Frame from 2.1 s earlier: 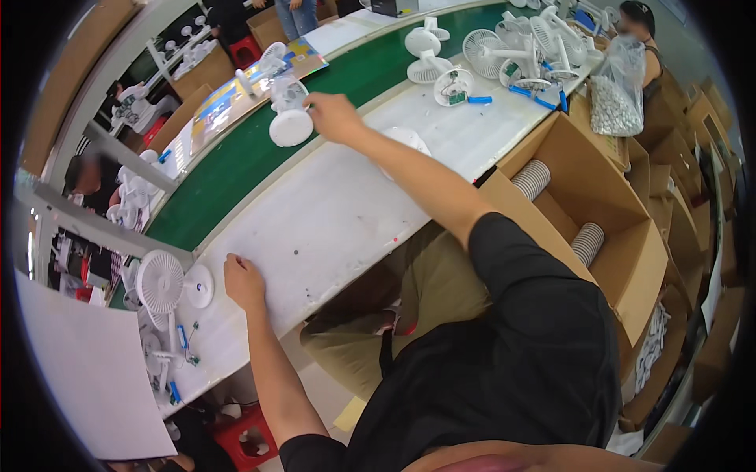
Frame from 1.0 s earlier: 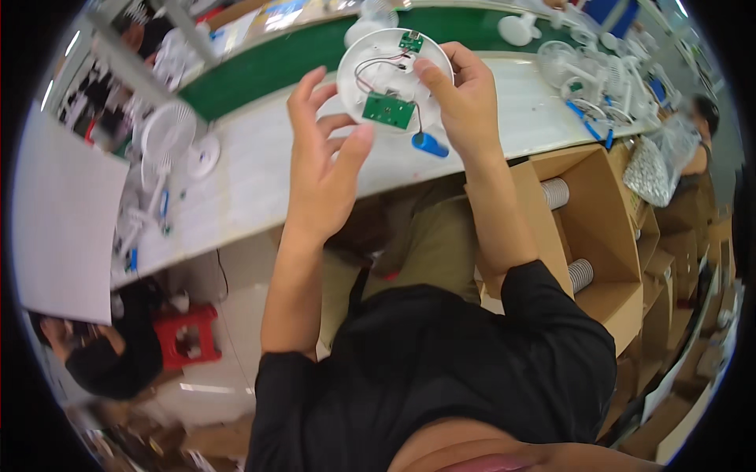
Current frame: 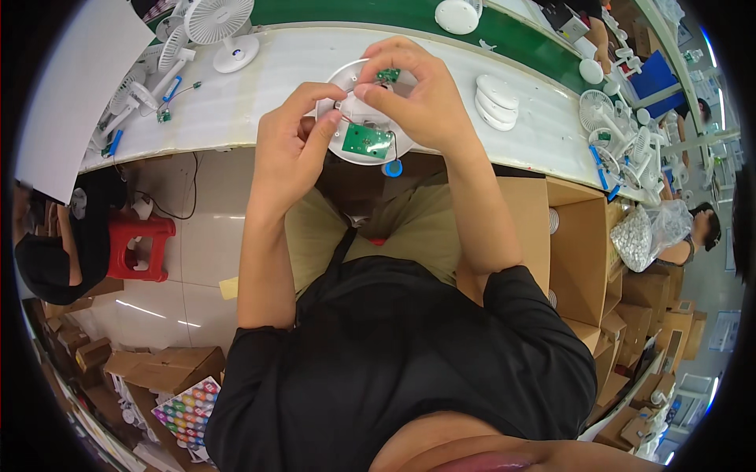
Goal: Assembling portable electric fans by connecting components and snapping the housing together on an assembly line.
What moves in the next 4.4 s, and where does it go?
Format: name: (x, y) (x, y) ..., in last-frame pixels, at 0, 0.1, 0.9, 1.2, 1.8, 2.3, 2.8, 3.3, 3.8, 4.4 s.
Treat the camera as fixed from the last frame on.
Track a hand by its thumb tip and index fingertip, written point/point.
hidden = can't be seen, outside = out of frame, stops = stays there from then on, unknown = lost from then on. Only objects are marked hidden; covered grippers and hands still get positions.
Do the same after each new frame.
white portable fan: (369, 112) (373, 110) (391, 107) (392, 107) (390, 106) (392, 108) (376, 109) (360, 112) (339, 116) (312, 139)
white oval base cover: (497, 91) (497, 91) (497, 91) (497, 91) (497, 91) (497, 91) (497, 91) (497, 91) (497, 91) (469, 94)
blue cylindrical battery: (392, 169) (397, 167) (403, 186) (430, 141) (418, 188) (415, 150) (380, 112) (361, 113) (342, 119) (308, 144)
left hand: (331, 124)/(336, 92) (335, 119)/(344, 99) (354, 121)/(361, 105) (356, 119)/(362, 103) (355, 119)/(361, 102) (356, 123)/(364, 107) (345, 124)/(349, 102) (333, 120)/(324, 98) (304, 126)/(303, 105) (267, 151)/(266, 124)
right hand: (367, 96)/(366, 88) (375, 89)/(372, 79) (423, 161)/(421, 132) (430, 155)/(435, 130) (423, 185)/(420, 143) (435, 156)/(427, 126) (406, 114)/(408, 98) (393, 133)/(392, 105) (383, 142)/(375, 110) (469, 96)/(489, 88)

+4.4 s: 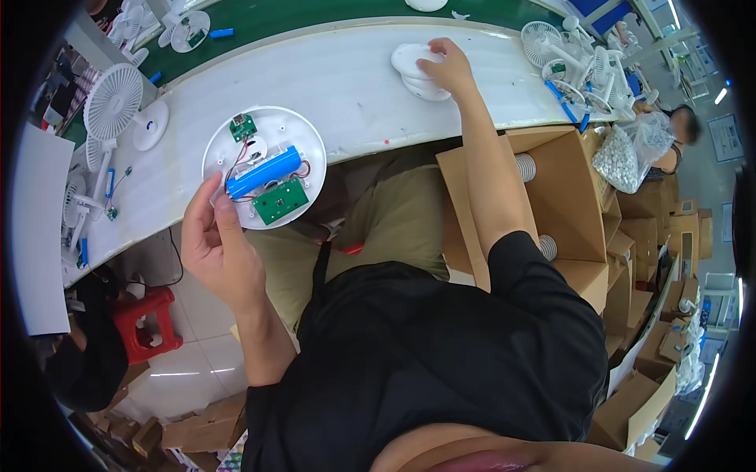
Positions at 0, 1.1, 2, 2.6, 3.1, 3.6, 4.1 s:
white portable fan: (265, 166) (299, 163) (285, 179) (294, 189) (318, 198) (309, 227) (334, 235)
white oval base cover: (416, 59) (323, 168) (301, 205) (311, 220) (276, 250) (251, 285) hidden
left hand: (224, 199)/(213, 174) (262, 209)/(221, 179) (276, 280)/(230, 223) (264, 261)/(269, 223) (186, 210)/(259, 209) (170, 230)/(232, 236) (224, 306)/(280, 280)
right hand: (416, 61)/(435, 47) (363, 163)/(366, 98) (342, 228)/(330, 133) (330, 242)/(296, 177) (323, 261)/(282, 183) (309, 308)/(253, 227) (307, 322)/(252, 223)

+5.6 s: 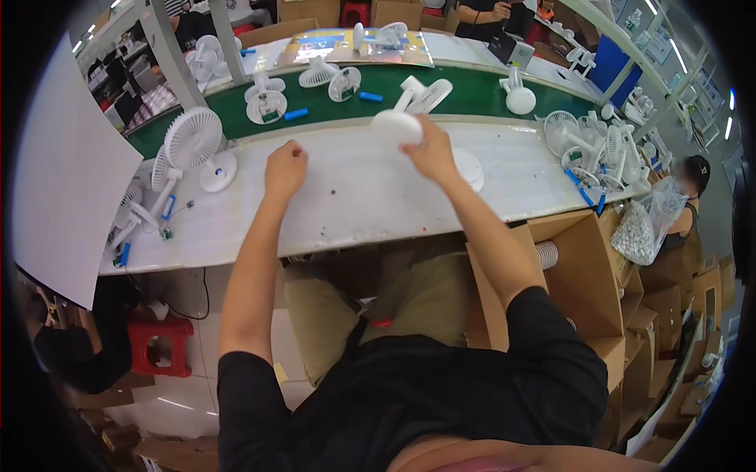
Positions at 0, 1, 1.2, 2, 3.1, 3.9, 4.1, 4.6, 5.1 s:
white portable fan: (409, 114) (457, 81) (457, 81) (457, 81) (457, 81) (457, 81) (457, 81) hidden hidden
white portable fan: (332, 80) (346, 88) (367, 106) (345, 228) (339, 207) (348, 206) (342, 206) (330, 205) (304, 216)
blue cylindrical battery: (371, 97) (360, 122) (368, 163) (366, 285) (386, 238) (365, 183) (347, 202) (334, 205) (306, 217)
left hand: (300, 158)/(303, 158) (271, 164)/(268, 163) (272, 165)/(271, 163) (330, 214)/(318, 202) (310, 219)/(301, 211) (322, 215)/(320, 197) (317, 213)/(315, 194) (295, 219)/(293, 198) (263, 232)/(264, 211)
right hand: (408, 148)/(410, 119) (356, 78)/(360, 78) (366, 96)/(372, 100) (353, 212)/(348, 209) (396, 256)/(381, 255) (392, 195)/(384, 175) (376, 198)/(372, 182) (357, 221)/(340, 195) (456, 152)/(473, 137)

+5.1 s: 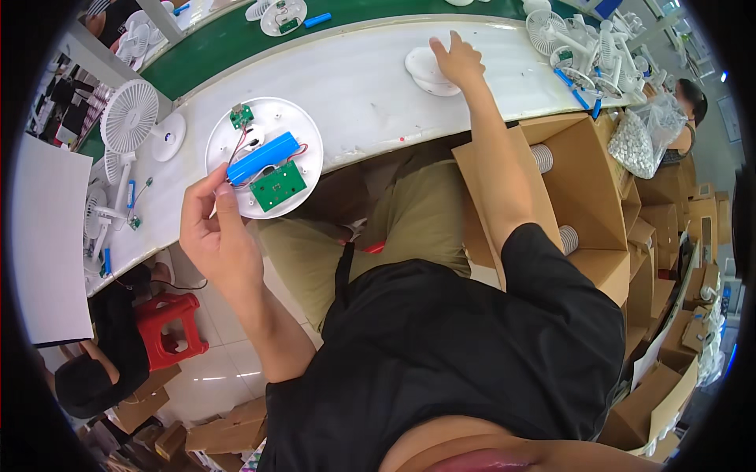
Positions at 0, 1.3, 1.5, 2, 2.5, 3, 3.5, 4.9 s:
white portable fan: (265, 157) (289, 186) (289, 193) (294, 206) (293, 206) (306, 189) (333, 199) (373, 197)
white oval base cover: (430, 65) (294, 200) (292, 210) (297, 228) (299, 232) (268, 238) (279, 265) (304, 277)
left hand: (226, 187)/(222, 165) (260, 253)/(235, 212) (275, 274)/(238, 225) (272, 281)/(240, 240) (277, 280)/(253, 241) (203, 209)/(244, 215) (187, 231)/(249, 212) (231, 222)/(295, 236)
right hand: (431, 55)/(447, 38) (332, 190)/(325, 130) (334, 209)/(327, 143) (334, 246)/(321, 167) (308, 255)/(279, 205) (320, 256)/(288, 204) (322, 272)/(275, 201) (339, 290)/(292, 180)

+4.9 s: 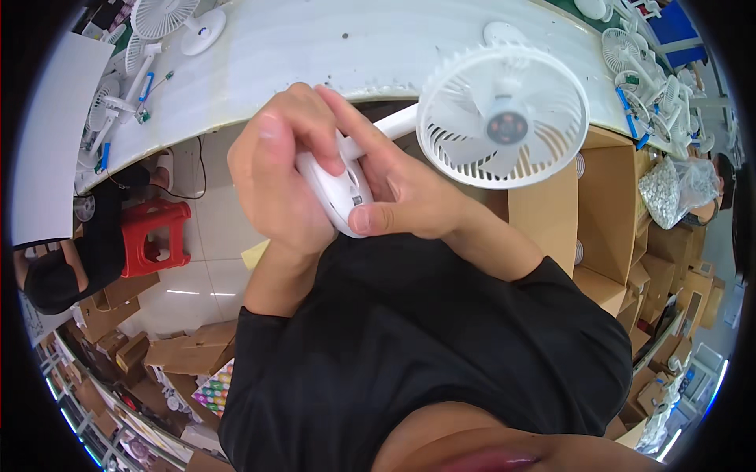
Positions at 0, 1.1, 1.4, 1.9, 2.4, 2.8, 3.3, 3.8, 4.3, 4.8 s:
white portable fan: (419, 136) (402, 164) (393, 150) (377, 151) (377, 142) (391, 135) (453, 21) (551, 3) (601, 42) (601, 42)
white oval base cover: (325, 201) (335, 227) hidden hidden hidden (312, 191) hidden hidden hidden hidden
left hand: (249, 117)/(320, 153) (242, 184)/(335, 170) (253, 199)/(339, 176) (254, 193)/(331, 173) (243, 180)/(319, 156) (221, 144)/(295, 132) (320, 45)/(337, 52) (296, 12)/(292, 14) (287, 16)/(282, 22) (291, 10)/(286, 16)
right hand: (350, 228)/(326, 96) (352, 238)/(339, 105) (344, 232)/(306, 113) (346, 232)/(308, 126) (343, 221)/(305, 124) (375, 237)/(322, 130) (402, 102)/(403, 57) (533, 16)/(541, 4) outside outside

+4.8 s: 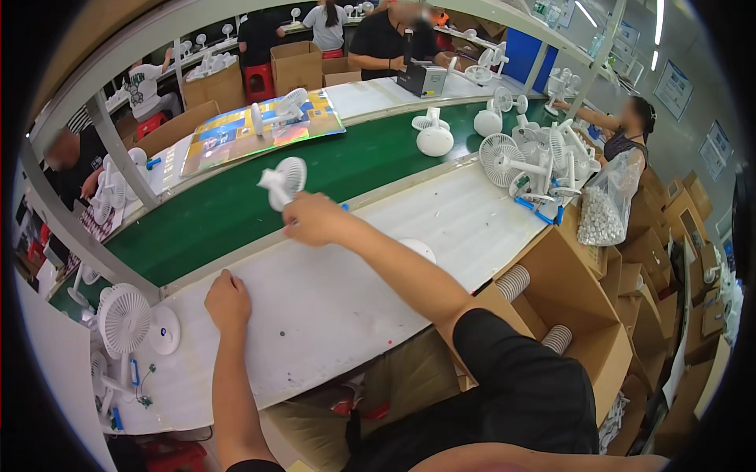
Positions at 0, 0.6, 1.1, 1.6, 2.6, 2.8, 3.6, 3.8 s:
white portable fan: (292, 195) (244, 262) (286, 318) (307, 298) (298, 345) (301, 318) (291, 302) (292, 290)
blue cylindrical battery: (344, 208) (352, 278) (363, 352) (351, 357) (323, 367) (327, 349) (300, 342) (281, 331)
left hand: (232, 282)/(231, 287) (235, 304)/(235, 310) (337, 319)/(332, 308) (325, 318)/(321, 302) (220, 323)/(251, 266) (308, 343)/(299, 321) (251, 305)/(251, 300) (273, 312)/(267, 306)
right hand: (292, 229)/(296, 224) (259, 297)/(240, 281) (348, 325)/(339, 327) (331, 321)/(324, 320) (338, 228)/(296, 233) (335, 243)/(314, 240) (306, 268)/(295, 256) (315, 247)/(297, 243)

